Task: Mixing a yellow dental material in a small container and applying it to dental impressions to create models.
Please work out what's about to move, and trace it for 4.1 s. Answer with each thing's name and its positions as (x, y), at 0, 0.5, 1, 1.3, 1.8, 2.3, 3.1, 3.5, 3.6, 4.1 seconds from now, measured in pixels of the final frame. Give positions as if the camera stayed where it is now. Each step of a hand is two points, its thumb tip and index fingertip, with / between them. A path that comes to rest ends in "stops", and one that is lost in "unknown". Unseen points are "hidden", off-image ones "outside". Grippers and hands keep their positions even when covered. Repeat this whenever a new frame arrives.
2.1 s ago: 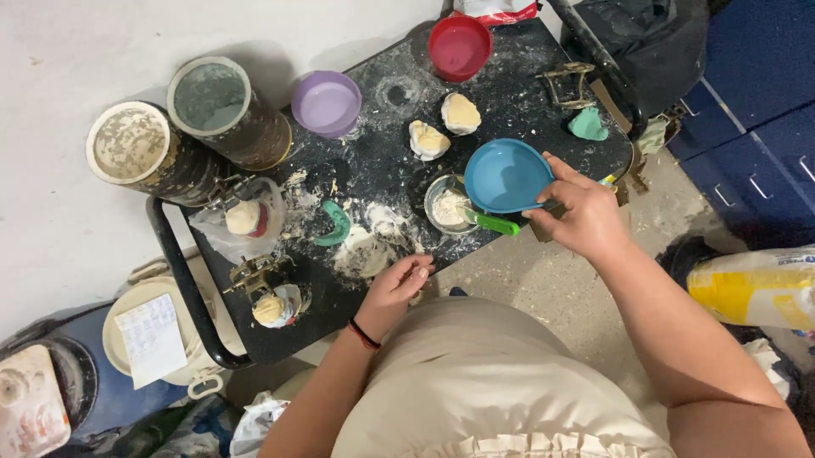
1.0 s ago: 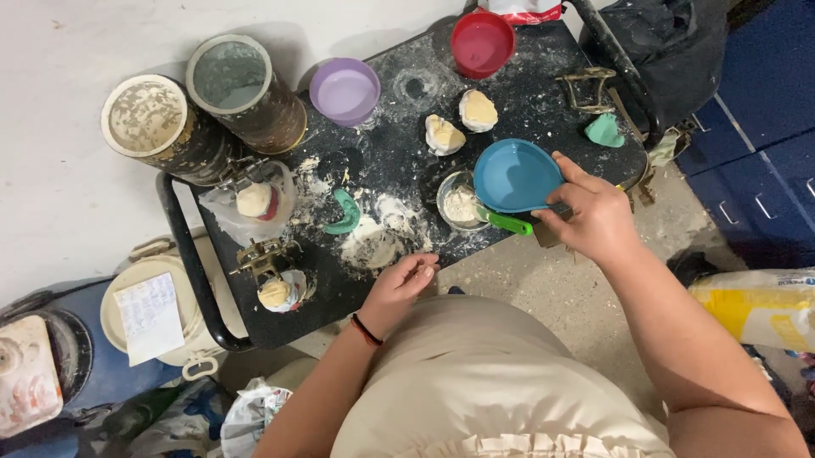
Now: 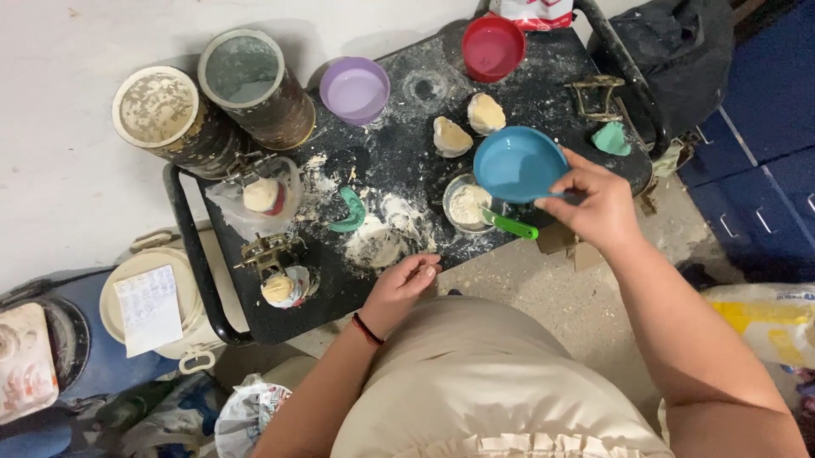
blue plastic bowl: (520, 164) (434, 74) stops
green mixing spatula: (509, 224) (509, 224) (509, 224) (511, 233) (519, 221) (506, 213) (512, 196) (501, 206) (505, 221) (505, 226)
left hand: (433, 267)/(437, 257) (395, 277)/(403, 267) (398, 268)/(404, 259) (460, 242)/(435, 195) (485, 237)/(459, 175) (485, 234)/(457, 176) (482, 234)/(459, 178) (480, 228)/(461, 181) (480, 232)/(461, 178) (452, 250)/(425, 204)
right hand: (542, 200)/(554, 189) (446, 107)/(460, 97) (474, 123)/(473, 99) (499, 247)/(490, 214) (499, 230)/(493, 218) (487, 222)/(486, 213) (491, 206)/(488, 199) (482, 217)/(473, 207) (499, 225)/(485, 215) (487, 119)/(478, 97)

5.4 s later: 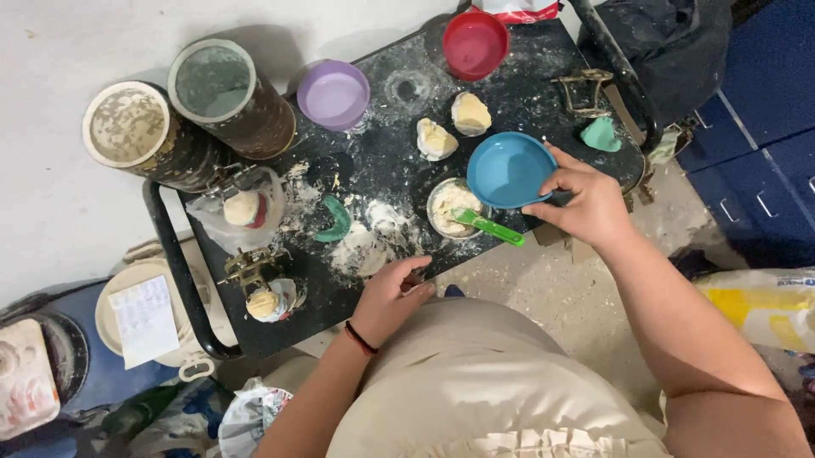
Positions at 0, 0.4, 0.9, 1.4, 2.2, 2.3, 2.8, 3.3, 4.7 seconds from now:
blue plastic bowl: (511, 169) (511, 176) (509, 177) (507, 175) (417, 75) (407, 70) stops
green mixing spatula: (490, 226) (490, 226) (490, 226) (490, 226) (490, 226) (490, 226) (490, 226) (503, 208) (482, 197)
left hand: (434, 285)/(428, 258) (434, 288)/(432, 261) (432, 292)/(429, 265) (434, 290)/(429, 265) (397, 300)/(392, 274) (388, 302)/(383, 278) (410, 271)/(405, 246) (467, 242)/(446, 177) (470, 240)/(447, 181)
right hand: (529, 210)/(542, 193) (529, 214)/(543, 200) (531, 213)/(545, 202) (529, 212)/(543, 202) (423, 108)/(438, 102) (411, 101)/(424, 102) (485, 158)/(472, 136) (487, 211)/(476, 199) (464, 210)/(460, 203)

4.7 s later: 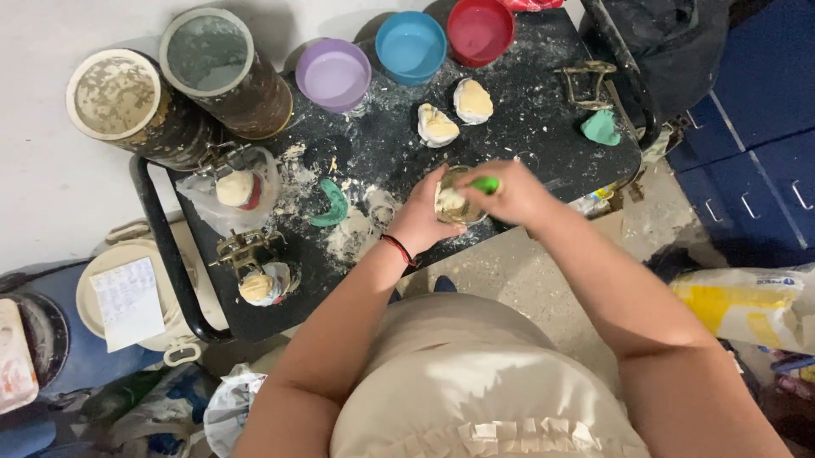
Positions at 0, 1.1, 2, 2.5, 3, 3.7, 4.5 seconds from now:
small clear mixing cup: (458, 196) (458, 210) (447, 202) (440, 212) (444, 196) (482, 192) (485, 185)
green mixing spatula: (480, 184) (461, 191) (453, 212) (449, 212) (460, 218) hidden hidden
left hand: (468, 227)/(446, 167) (428, 180)/(454, 170) (419, 179)/(432, 161) (407, 185)/(426, 175) (419, 174)/(433, 162) (452, 167)/(464, 161) (460, 160)/(476, 160)
right hand: (463, 196)/(460, 190) (487, 197)/(488, 195) (463, 225)/(484, 222) (468, 210)/(477, 215) (486, 221)/(494, 233) (522, 184)/(528, 194) (542, 206)/(523, 196)

